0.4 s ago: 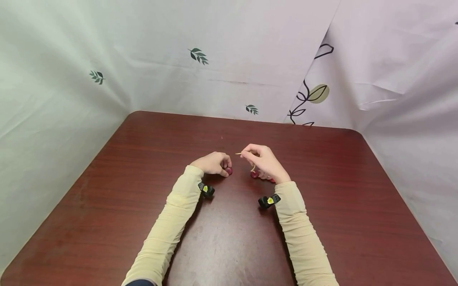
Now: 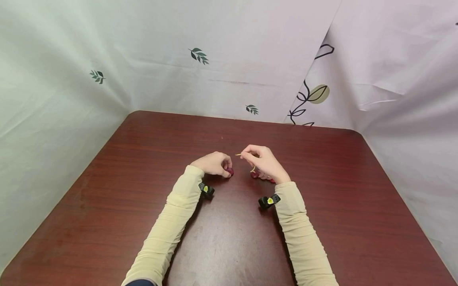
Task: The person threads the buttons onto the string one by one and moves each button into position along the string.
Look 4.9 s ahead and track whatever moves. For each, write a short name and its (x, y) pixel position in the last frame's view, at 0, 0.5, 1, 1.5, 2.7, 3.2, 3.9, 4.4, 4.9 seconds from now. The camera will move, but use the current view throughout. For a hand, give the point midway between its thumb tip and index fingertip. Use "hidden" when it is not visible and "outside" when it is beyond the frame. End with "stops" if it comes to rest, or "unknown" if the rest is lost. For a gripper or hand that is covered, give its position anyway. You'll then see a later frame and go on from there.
red button: (230, 172) (235, 167) (238, 163) (237, 159) (234, 152) (236, 152) (239, 154) (240, 157) (242, 157)
yellow string with threaded buttons: (253, 168) (253, 170) (250, 170) (251, 169) (251, 169) (250, 170) (249, 171) (246, 173) (245, 173)
left hand: (226, 174) (233, 170) (234, 165) (234, 162) (231, 155) (233, 156) (236, 158) stops

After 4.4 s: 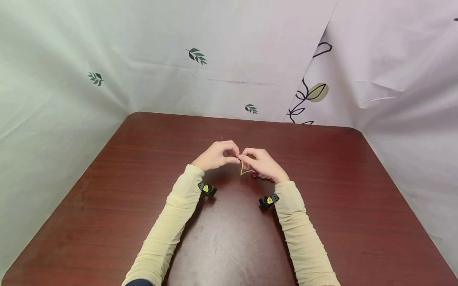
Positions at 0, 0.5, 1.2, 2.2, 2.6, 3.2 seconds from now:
red button: (239, 156) (242, 157) (251, 165) (244, 171) stops
yellow string with threaded buttons: (245, 172) (244, 173) (244, 162) (238, 169) stops
left hand: (236, 161) (235, 159) (225, 156) (209, 167) (206, 170) (207, 172)
right hand: (237, 161) (242, 162) (252, 168) stops

